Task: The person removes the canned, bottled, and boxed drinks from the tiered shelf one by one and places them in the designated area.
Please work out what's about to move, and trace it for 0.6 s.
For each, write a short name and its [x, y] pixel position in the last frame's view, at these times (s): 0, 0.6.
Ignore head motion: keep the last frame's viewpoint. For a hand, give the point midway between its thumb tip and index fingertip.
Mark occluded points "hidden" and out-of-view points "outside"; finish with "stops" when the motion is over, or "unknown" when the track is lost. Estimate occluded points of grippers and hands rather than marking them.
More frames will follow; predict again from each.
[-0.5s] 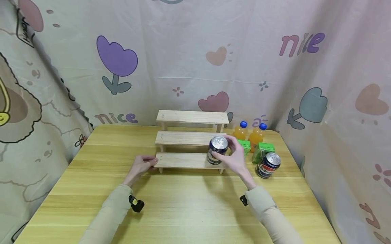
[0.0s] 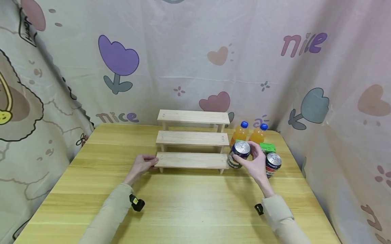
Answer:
dark blue drink can: [239, 154] [244, 162]
right hand: [237, 150] [243, 158]

